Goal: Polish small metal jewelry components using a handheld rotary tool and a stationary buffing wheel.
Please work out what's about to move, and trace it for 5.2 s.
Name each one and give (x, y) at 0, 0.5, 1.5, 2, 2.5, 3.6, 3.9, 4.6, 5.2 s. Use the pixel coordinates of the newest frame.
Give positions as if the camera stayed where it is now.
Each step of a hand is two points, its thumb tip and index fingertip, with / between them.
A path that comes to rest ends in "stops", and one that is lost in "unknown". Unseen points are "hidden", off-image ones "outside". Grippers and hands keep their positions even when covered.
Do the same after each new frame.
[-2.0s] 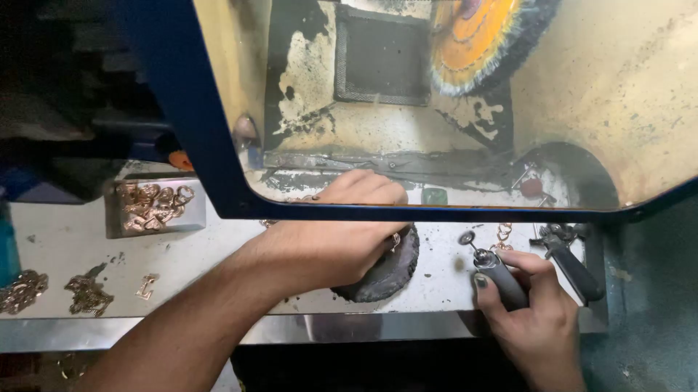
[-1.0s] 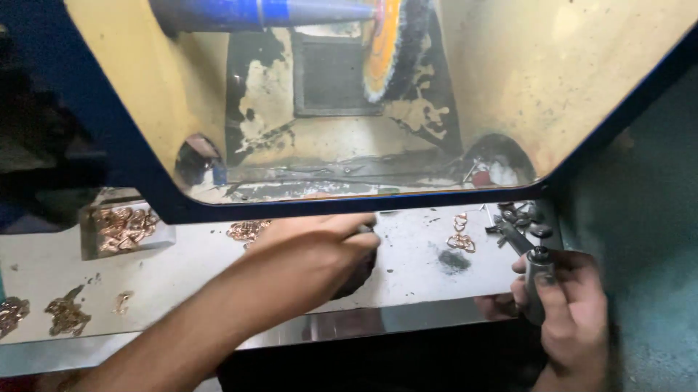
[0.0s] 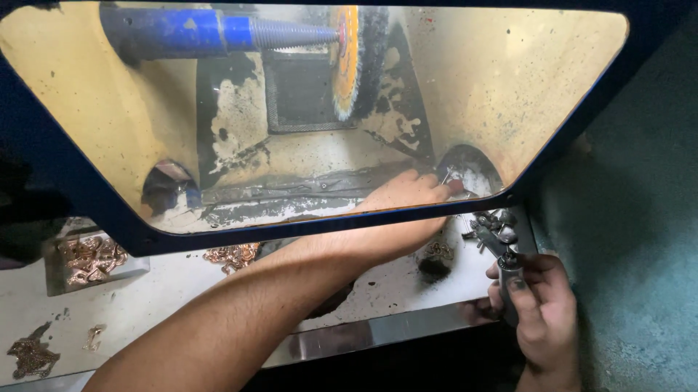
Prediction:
grey handheld rotary tool: (509, 286) (507, 284) (426, 251) (420, 268) (419, 268) (423, 268) (383, 259) (376, 259) (382, 243)
left hand: (430, 209)/(459, 201) (385, 251)/(375, 246) (329, 233)/(341, 218) (312, 230)/(312, 237) (311, 228)/(319, 238) (321, 243)/(311, 248) (295, 228)/(274, 239) (322, 253)/(312, 250) (320, 239)/(313, 260)
right hand: (513, 279)/(519, 263) (511, 285)/(516, 263) (415, 257)/(426, 230) (407, 274)/(420, 246) (406, 273)/(422, 244) (404, 275)/(422, 235) (373, 277)/(380, 202) (364, 276)/(369, 210) (358, 251)/(370, 189)

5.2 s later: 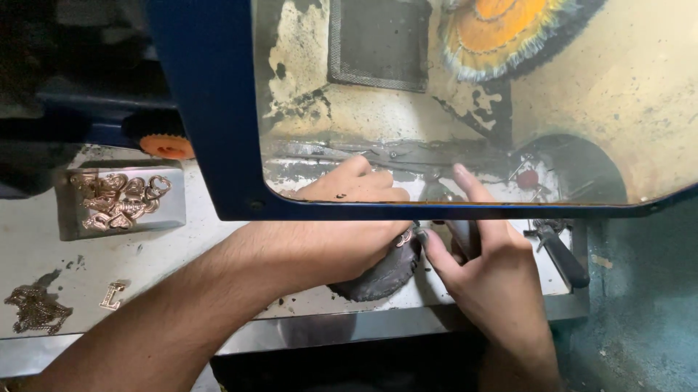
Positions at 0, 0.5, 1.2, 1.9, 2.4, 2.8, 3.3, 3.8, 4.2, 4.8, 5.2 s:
grey handheld rotary tool: (462, 234) (454, 235) (472, 255) (456, 259) (470, 256) (457, 258) (477, 251) (462, 251) (463, 253) (462, 258) (457, 257)
left hand: (391, 219)/(377, 239) (395, 215)/(387, 236) (404, 211)/(383, 225) (400, 213)/(397, 231) (408, 230)/(401, 227) (388, 213)/(384, 235) (399, 209)/(401, 231) (400, 210)/(397, 235) (403, 211)/(401, 244) (387, 217)/(386, 236) (388, 210)/(388, 236)
right hand: (430, 237)/(458, 171) (424, 247)/(451, 179) (452, 266)/(474, 236) (433, 269)/(450, 239) (449, 267)/(471, 237) (436, 269)/(451, 237) (453, 255)/(481, 231) (443, 259)/(461, 231) (444, 259)/(459, 232) (441, 271)/(461, 235) (437, 267)/(455, 235)

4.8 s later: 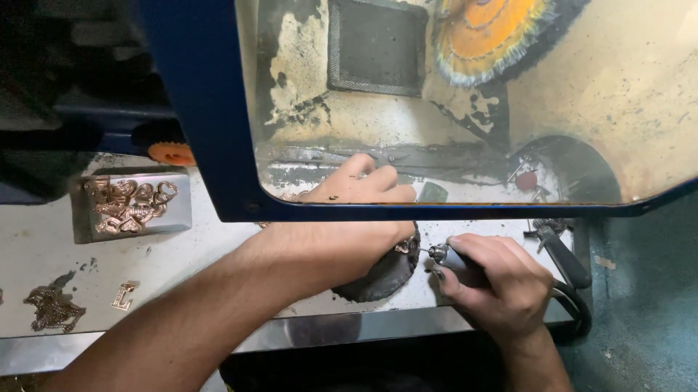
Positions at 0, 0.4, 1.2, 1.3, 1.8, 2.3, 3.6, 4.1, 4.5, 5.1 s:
grey handheld rotary tool: (459, 261) (454, 261) (460, 261) (459, 261) (483, 239) (464, 267) (477, 265) (454, 263) stops
left hand: (385, 222)/(384, 240) (385, 215)/(385, 241) (396, 223)/(391, 244) (392, 222)/(388, 243) (391, 212)/(393, 236) (369, 216)/(377, 247) (377, 210)/(394, 231) (382, 220)/(383, 245) (386, 219)/(387, 246) (372, 223)/(379, 249)
right hand: (438, 275)/(457, 239) (435, 271)/(452, 239) (438, 273)/(460, 241) (436, 275)/(458, 241) (462, 240)/(487, 221) (439, 278)/(466, 255) (454, 275)/(482, 257) (436, 272)/(456, 249) (435, 275)/(456, 254) (435, 273)/(453, 254)

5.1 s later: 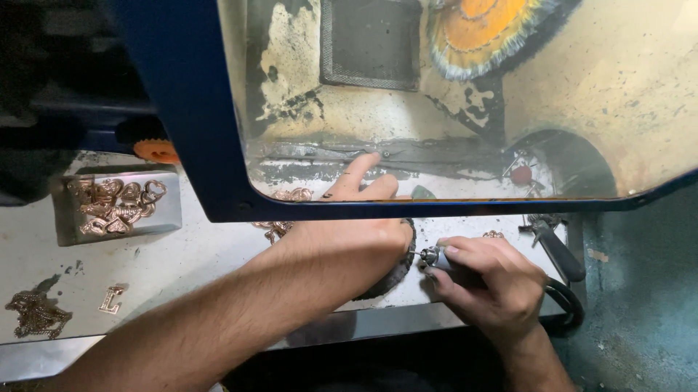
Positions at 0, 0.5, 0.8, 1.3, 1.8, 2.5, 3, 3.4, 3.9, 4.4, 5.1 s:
grey handheld rotary tool: (450, 262) (451, 262) (456, 263) (447, 265) (487, 259) (487, 255) (508, 259) (513, 263) (514, 270) (549, 264) (547, 258)
left hand: (367, 219)/(375, 245) (377, 216)/(387, 236) (366, 214)/(373, 241) (367, 233)/(365, 259) (395, 234)/(381, 245) (396, 229)/(390, 240) (399, 237)/(389, 248) (387, 235)/(385, 225) (281, 227)/(247, 240) (292, 249)/(305, 217) (479, 232)/(483, 232)
right hand: (432, 269)/(450, 249) (433, 272)/(452, 248) (435, 271)/(456, 250) (430, 273)/(449, 251) (468, 265)/(495, 252) (469, 257)/(496, 248) (493, 264)/(521, 248) (494, 265)/(520, 250) (494, 268)/(523, 254) (546, 259)/(557, 244) (567, 252)/(558, 233)

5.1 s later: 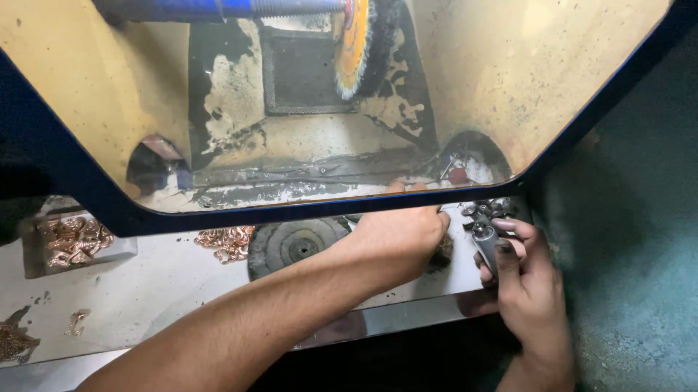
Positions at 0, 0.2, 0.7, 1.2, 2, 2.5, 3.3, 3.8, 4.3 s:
grey handheld rotary tool: (490, 250) (490, 249) (493, 251) (418, 251) (413, 228) (403, 256) (388, 259) (412, 263) (391, 268)
left hand: (423, 233)/(429, 233) (439, 238)/(437, 231) (401, 218)/(410, 226) (326, 232)/(341, 225) (323, 250)/(325, 247) (328, 243)/(312, 234) (303, 228)/(311, 245) (305, 228)/(303, 248) (306, 233)/(314, 244)
right hand: (503, 243)/(499, 226) (504, 243)/(501, 225) (483, 254)/(495, 225) (407, 265)/(425, 231) (382, 241)/(427, 208) (392, 262)/(404, 232) (374, 266)/(384, 240) (392, 270)/(410, 241) (378, 280)/(392, 250)

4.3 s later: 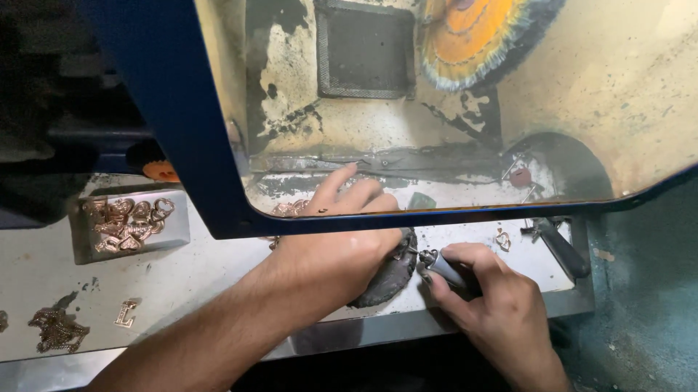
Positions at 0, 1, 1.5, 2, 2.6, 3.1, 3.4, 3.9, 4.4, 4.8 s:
grey handheld rotary tool: (448, 271) (445, 269) (448, 275) (447, 275) (469, 249) (449, 279) (448, 279) (447, 281) (467, 280) (467, 279)
left hand: (374, 232)/(382, 244) (377, 233)/(388, 238) (370, 233)/(382, 245) (371, 226)/(381, 244) (378, 240)/(392, 250) (372, 241)/(381, 247) (372, 238)/(383, 243) (368, 238)/(378, 246) (392, 254)/(386, 256) (390, 245)/(387, 257)
right hand: (433, 282)/(450, 252) (430, 279)/(446, 248) (431, 287)/(447, 253) (431, 288)/(446, 254) (455, 255)/(471, 232) (432, 292)/(447, 259) (431, 291)/(444, 256) (435, 291)/(447, 261) (450, 284)/(466, 258) (450, 286)/(466, 256)

